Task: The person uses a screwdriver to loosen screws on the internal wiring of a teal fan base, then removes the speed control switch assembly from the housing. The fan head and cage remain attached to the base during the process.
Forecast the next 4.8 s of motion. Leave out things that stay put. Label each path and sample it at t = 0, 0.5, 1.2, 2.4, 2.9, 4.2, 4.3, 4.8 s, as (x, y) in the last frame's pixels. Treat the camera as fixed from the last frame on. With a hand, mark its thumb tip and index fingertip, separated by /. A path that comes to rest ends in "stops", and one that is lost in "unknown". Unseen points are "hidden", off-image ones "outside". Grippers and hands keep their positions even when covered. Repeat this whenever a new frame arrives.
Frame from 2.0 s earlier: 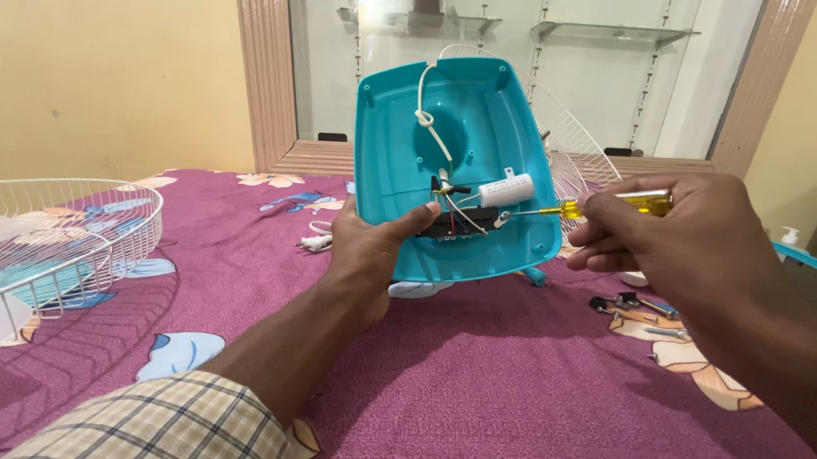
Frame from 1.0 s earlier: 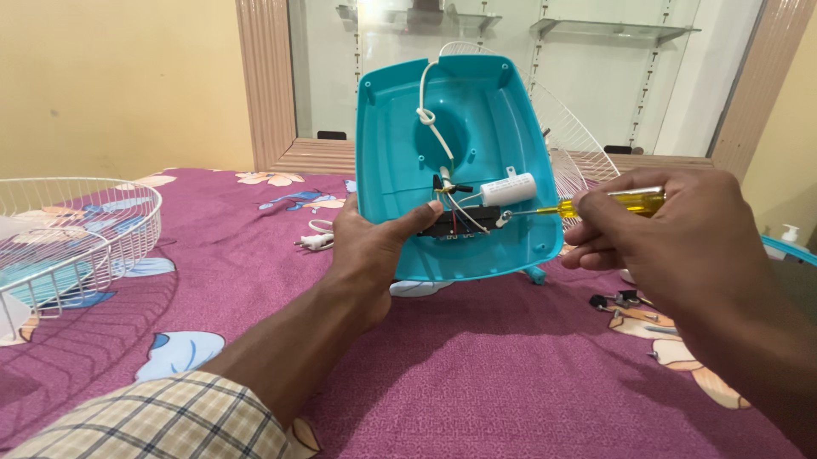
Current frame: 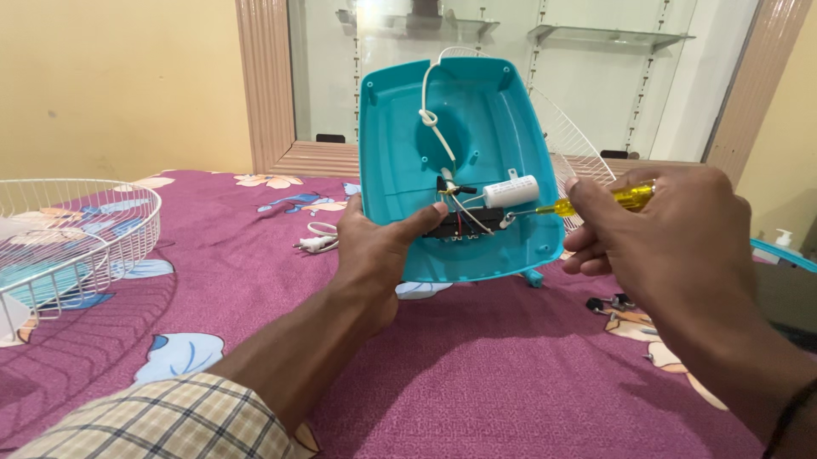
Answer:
yellow-handled screwdriver: (585, 204) (567, 192) (574, 193) (586, 205) (576, 203) (576, 190) (589, 193) (611, 213)
right hand: (581, 190)/(586, 200) (557, 187)/(564, 193) (572, 197)/(577, 197) (583, 191)/(583, 198) (573, 196)/(583, 202) (577, 196)/(571, 197) (583, 189)/(580, 192) (631, 200)/(618, 224)

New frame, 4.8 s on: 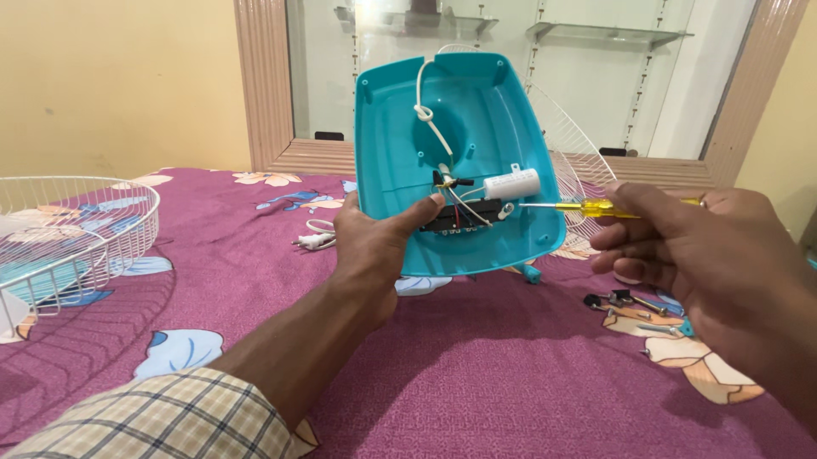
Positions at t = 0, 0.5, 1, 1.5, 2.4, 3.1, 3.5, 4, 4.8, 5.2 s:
yellow-handled screwdriver: (610, 208) (596, 210) (587, 203) (576, 189) (574, 178) (604, 181) (595, 199) (589, 198) (579, 183) (573, 182)
right hand: (631, 195)/(617, 219) (606, 197)/(601, 227) (588, 185)/(583, 202) (563, 174)/(574, 188) (590, 199)/(571, 176) (613, 172)/(607, 193) (605, 184)/(588, 213) (591, 184)/(583, 199) (573, 179)/(574, 180) (580, 194)/(569, 183)

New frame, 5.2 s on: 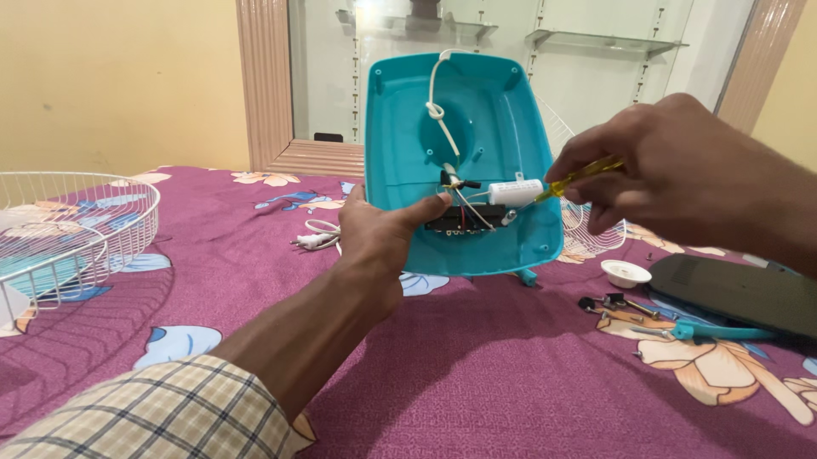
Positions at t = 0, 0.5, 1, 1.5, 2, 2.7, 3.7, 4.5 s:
yellow-handled screwdriver: (569, 182) (576, 189) (599, 215) (597, 216) (586, 194) (563, 181) (593, 212) (574, 192)
right hand: (576, 195)/(566, 184) (587, 198)/(560, 185) (610, 198)/(596, 237) (603, 201)/(589, 243) (585, 189)/(588, 208) (563, 203)/(537, 184) (598, 197)/(587, 229) (570, 186)/(574, 204)

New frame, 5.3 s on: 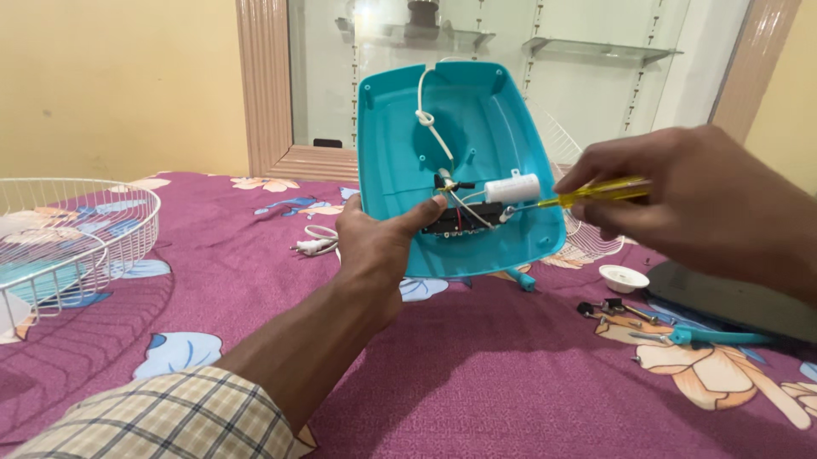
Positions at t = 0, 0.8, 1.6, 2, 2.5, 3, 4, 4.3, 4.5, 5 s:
yellow-handled screwdriver: (582, 196) (592, 220) (585, 213) (584, 214) (577, 202) (567, 194) (609, 210) (604, 221) (595, 222) (590, 218)
right hand: (579, 216)/(571, 196) (598, 206)/(586, 235) (589, 208)/(587, 228) (586, 210)/(585, 231) (578, 206)/(581, 220) (557, 213)/(538, 194) (622, 210)/(620, 215) (615, 209)/(604, 241) (603, 215)/(597, 241) (599, 208)/(594, 242)

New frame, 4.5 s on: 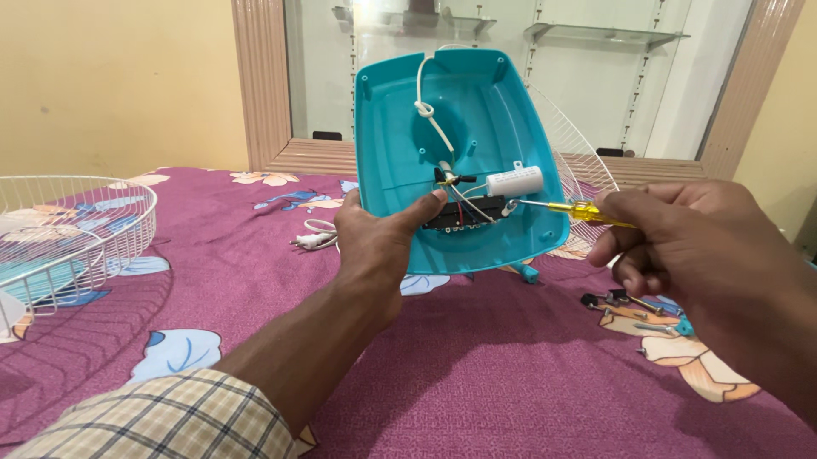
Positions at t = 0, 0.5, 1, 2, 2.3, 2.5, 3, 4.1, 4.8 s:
yellow-handled screwdriver: (600, 214) (595, 210) (579, 183) (613, 208) (597, 218) (594, 220) (596, 211) (585, 192) (605, 212)
right hand: (609, 207)/(603, 234) (604, 200)/(599, 235) (579, 187)/(581, 196) (627, 194)/(623, 223) (611, 207)/(605, 232) (606, 211)/(603, 236) (605, 203)/(599, 227) (593, 211)/(571, 198) (619, 199)/(603, 231)

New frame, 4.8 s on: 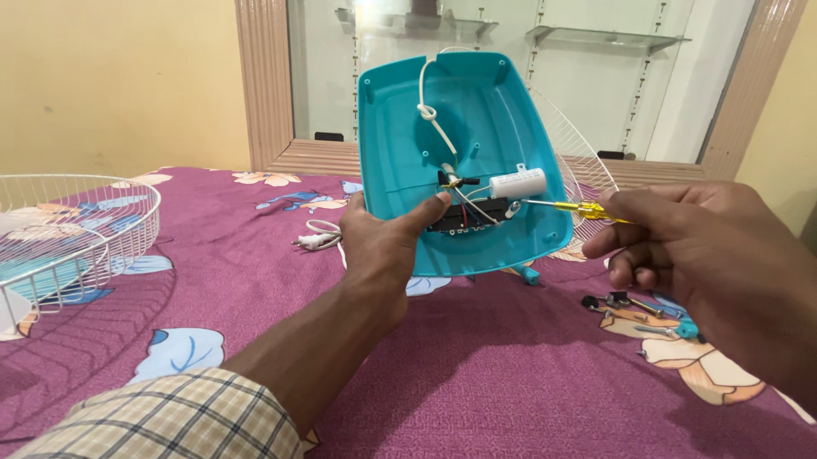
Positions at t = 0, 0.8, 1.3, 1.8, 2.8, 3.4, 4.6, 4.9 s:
yellow-handled screwdriver: (604, 213) (602, 216) (597, 205) (587, 202) (614, 193) (591, 229) (606, 189) (617, 208)
right hand: (618, 200)/(602, 232) (612, 205)/(604, 229) (614, 185)/(597, 216) (588, 192)/(576, 215) (619, 177)/(606, 209) (608, 215)/(595, 238) (613, 216)/(592, 188) (625, 194)/(614, 206)

